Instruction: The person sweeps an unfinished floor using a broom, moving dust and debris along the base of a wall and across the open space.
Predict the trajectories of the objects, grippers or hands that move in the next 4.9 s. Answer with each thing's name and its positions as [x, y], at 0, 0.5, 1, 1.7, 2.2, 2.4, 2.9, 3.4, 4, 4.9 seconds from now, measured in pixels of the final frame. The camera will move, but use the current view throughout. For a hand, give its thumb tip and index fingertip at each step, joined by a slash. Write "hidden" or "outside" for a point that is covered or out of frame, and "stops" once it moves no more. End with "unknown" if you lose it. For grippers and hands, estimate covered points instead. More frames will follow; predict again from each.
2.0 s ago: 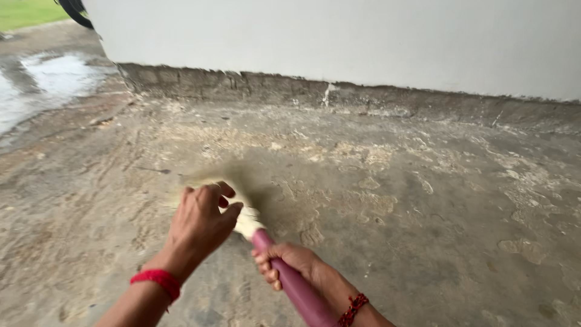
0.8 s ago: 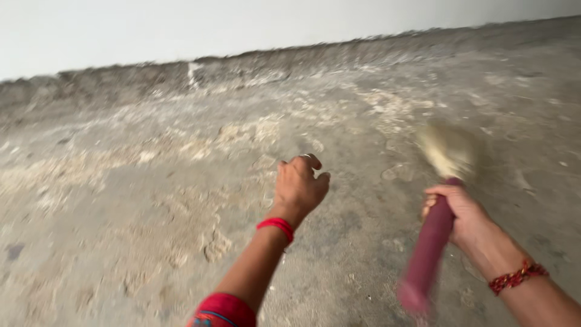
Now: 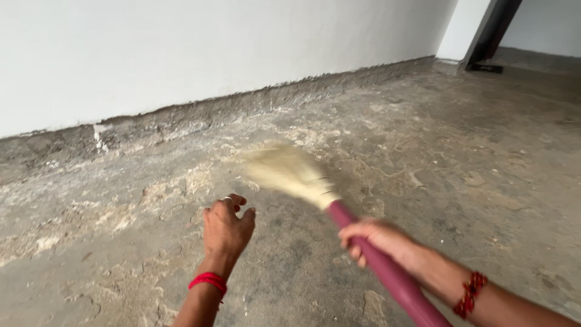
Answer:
straw broom with maroon handle: [335, 209] [318, 241] [407, 185] [316, 162] [176, 231] [101, 297] [299, 193] outside outside hidden
left hand: [249, 212]/[243, 202] [268, 198]/[262, 190] [276, 191]/[270, 183] [250, 195]/[242, 189] [216, 201]/[209, 193] [182, 215]/[177, 208] [150, 236]/[145, 227] [28, 310]/[13, 293] outside unknown
right hand: [343, 240]/[343, 237] [330, 278]/[322, 237] [386, 189]/[390, 191] [311, 171]/[313, 171] [189, 250]/[191, 239] [154, 285]/[142, 272] [278, 207]/[283, 206] outside outside outside

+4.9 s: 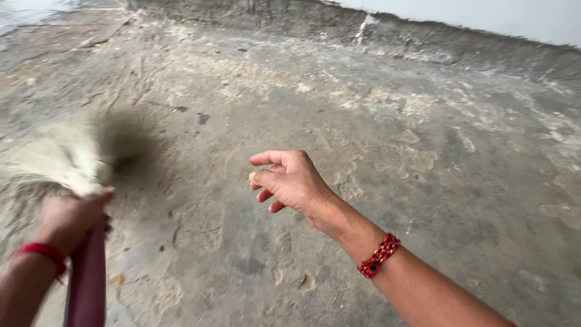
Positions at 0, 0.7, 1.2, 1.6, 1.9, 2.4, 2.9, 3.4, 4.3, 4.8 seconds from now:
straw broom with maroon handle: [91, 198] [205, 178] [312, 166] [218, 164] [232, 130] [557, 166] [496, 200] outside outside outside
left hand: [120, 192]/[107, 207] [222, 184]/[214, 180] [314, 173]/[312, 172] [230, 167]/[229, 171] [250, 124]/[246, 138] [557, 196]/[519, 172] [493, 153]/[476, 145] outside outside outside
right hand: [256, 175]/[255, 160] [334, 148]/[326, 141] [350, 148]/[343, 140] [351, 151]/[345, 145] [336, 152]/[339, 140] [538, 203]/outside [501, 223]/[503, 197] outside outside outside

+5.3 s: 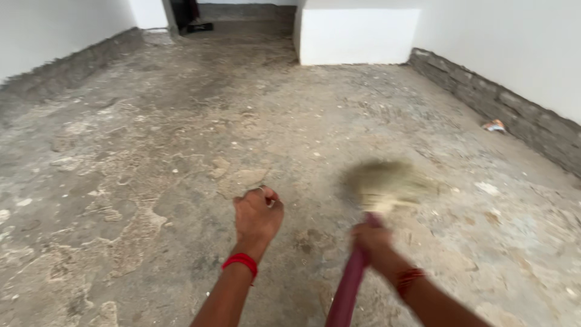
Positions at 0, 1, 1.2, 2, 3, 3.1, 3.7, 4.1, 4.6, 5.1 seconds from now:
straw broom with maroon handle: [372, 218] [326, 231] [274, 268] [256, 240] [159, 282] [118, 311] [231, 188] [170, 187] [206, 181] [217, 146]
left hand: [276, 201]/[276, 201] [231, 235]/[230, 236] [221, 235]/[223, 236] [209, 206]/[212, 207] [102, 218]/[101, 215] [100, 213]/[98, 210] [100, 221]/[96, 216] [112, 218]/[112, 215] [97, 196]/[93, 194] [139, 184]/[136, 180]
right hand: [358, 226]/[368, 216] [311, 258]/[328, 229] [280, 312]/[280, 262] [255, 276]/[261, 233] [187, 317]/[177, 273] outside/[134, 292] [216, 204]/[229, 192] [188, 218]/[188, 196] [191, 220]/[204, 205] [219, 164]/[224, 166]

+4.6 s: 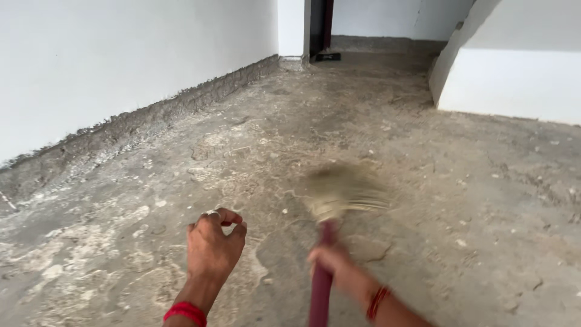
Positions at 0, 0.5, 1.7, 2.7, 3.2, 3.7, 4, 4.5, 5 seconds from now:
straw broom with maroon handle: [329, 227] [353, 196] [420, 204] [364, 218] [263, 247] [337, 206] [243, 270] [232, 211] outside
left hand: [240, 227]/[236, 223] [278, 224]/[275, 219] [297, 247]/[293, 246] [263, 262]/[256, 269] [260, 227]/[262, 232] [281, 232]/[279, 229] [183, 245]/[182, 239] [157, 234]/[153, 226] [115, 248]/[113, 238]
right hand: [309, 270]/[320, 252] [354, 218]/[353, 217] [401, 206]/[406, 205] [347, 247]/[355, 235] [300, 291]/[293, 262] [326, 226]/[332, 215] [249, 304]/[250, 262] [229, 243]/[241, 210] outside/[133, 315]

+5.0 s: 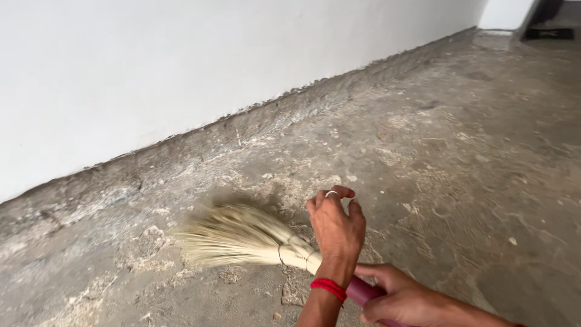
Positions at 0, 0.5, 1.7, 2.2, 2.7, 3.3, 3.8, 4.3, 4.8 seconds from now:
straw broom with maroon handle: [349, 285] [458, 175] [440, 201] [475, 154] [318, 205] [353, 158] [256, 231] [361, 281] [277, 254]
left hand: [351, 208]/[349, 198] [339, 191]/[338, 183] [406, 170]/[399, 163] [359, 176]/[352, 172] [318, 182]/[312, 180] [250, 200]/[246, 198] [218, 234]/[199, 227] [211, 308]/[187, 305] [182, 318]/outside
right hand: [366, 315]/[347, 267] [443, 188]/[449, 184] [449, 232]/[441, 202] [461, 171]/[467, 163] [346, 231]/[325, 202] [343, 177]/[346, 166] [292, 270]/[271, 227] [368, 284]/[377, 246] [295, 311]/[295, 251]

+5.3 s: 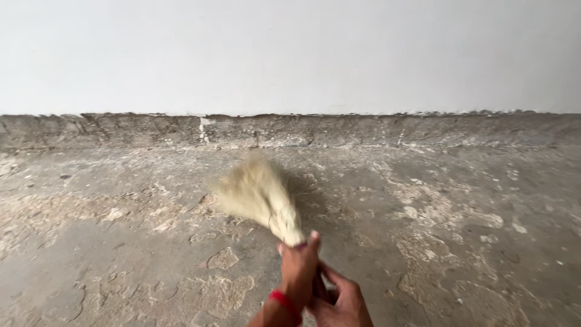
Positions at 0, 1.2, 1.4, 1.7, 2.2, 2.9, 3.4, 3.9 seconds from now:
straw broom with maroon handle: [299, 247] [326, 232] [300, 239] [152, 240] [334, 206] [220, 242] [176, 321] outside
left hand: [317, 232]/[303, 240] [326, 259]/[320, 252] [304, 242]/[293, 237] [165, 239]/[161, 241] [348, 218]/[343, 213] [235, 254]/[221, 239] outside outside
right hand: [308, 292]/[316, 264] [306, 252]/[301, 233] [332, 235]/[330, 222] [347, 236]/[345, 228] [317, 213]/[311, 206] [317, 208]/[314, 195] [288, 223]/[292, 210] [283, 233]/[289, 212]

